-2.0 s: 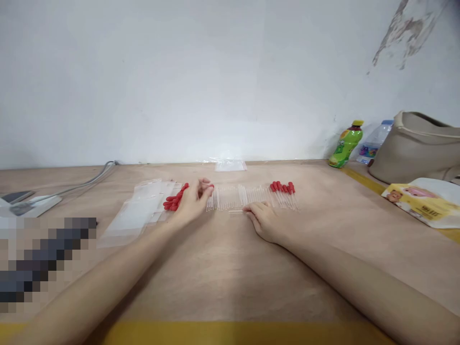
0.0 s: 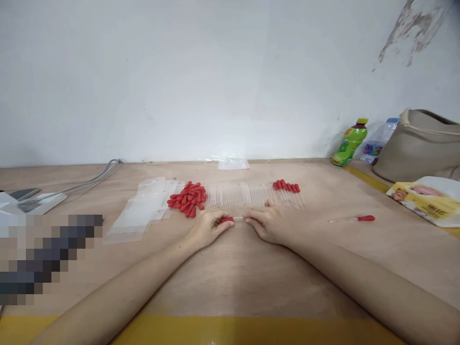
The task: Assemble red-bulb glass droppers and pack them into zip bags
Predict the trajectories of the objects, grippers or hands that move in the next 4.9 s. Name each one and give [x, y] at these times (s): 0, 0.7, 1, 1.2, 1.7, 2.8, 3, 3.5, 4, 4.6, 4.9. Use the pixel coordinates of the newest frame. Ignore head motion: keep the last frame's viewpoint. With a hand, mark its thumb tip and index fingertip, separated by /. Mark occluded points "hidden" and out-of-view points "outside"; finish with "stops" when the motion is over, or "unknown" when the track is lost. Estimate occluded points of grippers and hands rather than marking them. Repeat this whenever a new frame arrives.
red-bulb glass dropper: [355, 219] [355, 219] [355, 219] [355, 219] hidden [362, 257] [319, 212] [298, 190] stops
clear glass dropper tube: [241, 219] [242, 220] [241, 219] [248, 207] [301, 192] [299, 196] [299, 196] hidden hidden hidden hidden
red rubber bulb: [227, 219] [228, 221] [227, 219] [234, 206] [296, 185] [296, 188] [296, 188] hidden hidden hidden hidden
left hand: [233, 222]/[235, 221] [233, 224]/[236, 222] [233, 223]/[235, 219] [231, 221]/[230, 209] [230, 220]/[230, 214] stops
right hand: [249, 219]/[245, 220] [246, 219]/[247, 224] [245, 219]/[248, 224] [254, 207]/[252, 211] [294, 189]/[298, 197] [339, 242]/[340, 240] [310, 198]/[312, 196] [301, 191]/[298, 190] [298, 193]/[298, 197] [301, 191]/[304, 197] [298, 194]/[302, 200]

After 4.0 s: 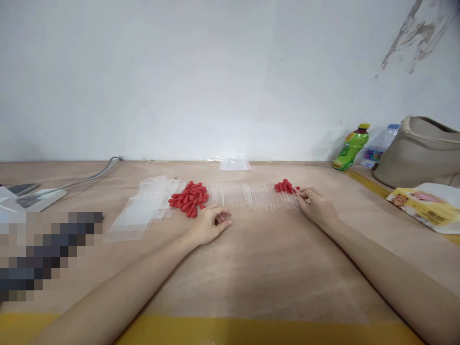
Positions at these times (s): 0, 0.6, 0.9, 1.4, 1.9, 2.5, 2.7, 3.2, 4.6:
red-bulb glass dropper: [296, 193] [300, 194] [298, 194] [309, 196] [302, 196] stops
clear glass dropper tube: hidden hidden hidden hidden hidden [274, 197] [275, 198] [237, 213] [243, 208]
left hand: [232, 222]/[233, 216] [232, 222]/[233, 217] [231, 222]/[232, 217] [231, 221]/[232, 216] [231, 222]/[232, 216] [231, 222]/[232, 217] [231, 222]/[233, 217] [202, 195]/[203, 196] [225, 210]/[225, 204]
right hand: [300, 195]/[300, 200] [303, 194]/[305, 199] [299, 197]/[303, 202] [305, 195]/[315, 195] [304, 193]/[301, 192] [277, 195]/[279, 201] [277, 192]/[278, 194] [252, 214]/[242, 211] [249, 212]/[242, 210]

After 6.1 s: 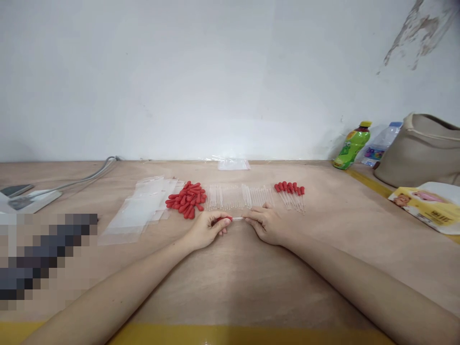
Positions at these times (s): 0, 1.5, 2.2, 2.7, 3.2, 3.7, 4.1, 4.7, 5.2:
clear glass dropper tube: [240, 218] [239, 218] [241, 221] [241, 224] [249, 207] [298, 193] hidden hidden hidden
red rubber bulb: [226, 219] [222, 218] [224, 222] [225, 225] [233, 205] [294, 185] [286, 182] hidden hidden
clear glass dropper tube: hidden hidden hidden hidden hidden hidden hidden [270, 196] [249, 203]
left hand: [232, 221]/[233, 223] [230, 222]/[231, 214] [233, 226]/[235, 227] [234, 228]/[237, 228] [228, 218]/[227, 207] [228, 220]/[226, 221] [231, 228]/[239, 218] [231, 229]/[239, 219] [211, 205]/[207, 205]
right hand: [248, 219]/[240, 220] [247, 222]/[243, 220] [245, 221]/[245, 227] [241, 223]/[245, 234] [251, 206]/[250, 213] [293, 190]/[296, 195] [280, 190]/[284, 195] [273, 196]/[277, 202] [254, 207]/[251, 206]

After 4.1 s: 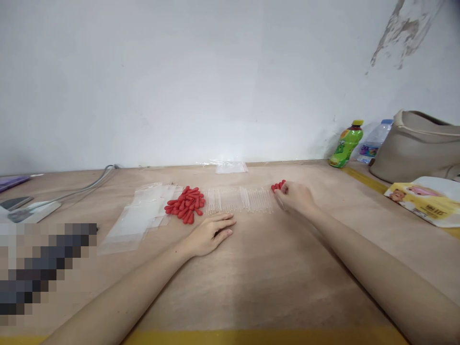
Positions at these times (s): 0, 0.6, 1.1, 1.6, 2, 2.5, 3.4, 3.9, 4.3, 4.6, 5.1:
clear glass dropper tube: hidden [268, 198] [247, 205] [245, 205] [246, 206] [242, 213] [241, 223] stops
left hand: [231, 231]/[239, 221] [231, 232]/[238, 222] [210, 209]/[207, 210] [204, 209]/[197, 213] [225, 225]/[225, 224] [226, 218]/[227, 218] [231, 227]/[233, 227] [229, 224]/[231, 217] [233, 228]/[236, 227] [233, 229]/[237, 228] [232, 229]/[235, 217]
right hand: [278, 191]/[282, 196] [272, 197]/[275, 203] [253, 209]/[250, 208] [252, 210]/[247, 208] [253, 210]/[247, 210] [248, 217]/[243, 217] [246, 223]/[244, 226] [247, 222]/[244, 224] [245, 224]/[242, 228] [243, 226]/[243, 230] [246, 222]/[247, 227]

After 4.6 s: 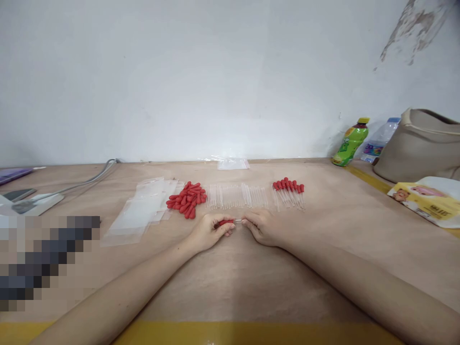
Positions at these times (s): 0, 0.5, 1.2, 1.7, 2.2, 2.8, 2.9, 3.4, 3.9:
clear glass dropper tube: [242, 220] [243, 219] [278, 191] [273, 193] [273, 191] [274, 196] [273, 196] hidden hidden
red rubber bulb: [227, 222] [228, 221] [274, 182] [266, 185] [266, 183] [269, 187] stops
left hand: [234, 225]/[238, 223] [233, 225]/[236, 213] [231, 224]/[235, 221] [231, 225]/[235, 222] [231, 224]/[235, 222] [232, 225]/[235, 223] [231, 223]/[234, 221] [206, 206]/[193, 204] [199, 210]/[192, 217]
right hand: [244, 222]/[244, 226] [247, 218]/[248, 223] [277, 189]/[283, 199] [274, 195]/[279, 201] [270, 190]/[279, 198] [272, 189]/[278, 199] [271, 188]/[276, 197] [258, 201]/[259, 204] [257, 203]/[258, 205]

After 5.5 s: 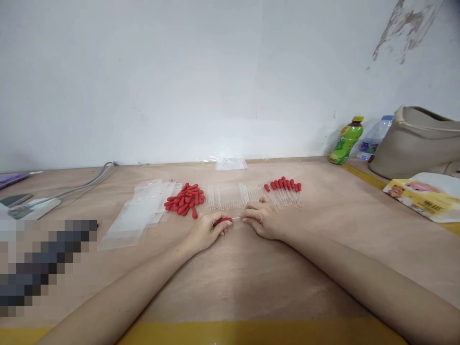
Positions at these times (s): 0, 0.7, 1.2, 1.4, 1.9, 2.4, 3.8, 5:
clear glass dropper tube: [240, 218] [239, 218] [240, 220] [242, 215] [275, 191] [273, 196] stops
red rubber bulb: [226, 219] [224, 219] [225, 220] [227, 217] [270, 182] [267, 186] stops
clear glass dropper tube: hidden hidden hidden hidden hidden [264, 196] [235, 212] [240, 218]
red rubber bulb: [195, 213] [195, 213] [195, 213] [195, 213] hidden hidden [220, 210] [223, 218]
left hand: [231, 222]/[232, 223] [230, 223]/[231, 219] [231, 225]/[233, 221] [228, 222]/[228, 211] [199, 211]/[196, 211] [193, 216]/[203, 213] [220, 212]/[223, 212] [229, 221]/[231, 219]
right hand: [245, 218]/[242, 222] [245, 218]/[244, 222] [242, 219]/[241, 223] [245, 213]/[243, 217] [274, 189]/[278, 198] [267, 193]/[272, 198] [245, 216]/[236, 214] [247, 216]/[247, 219]

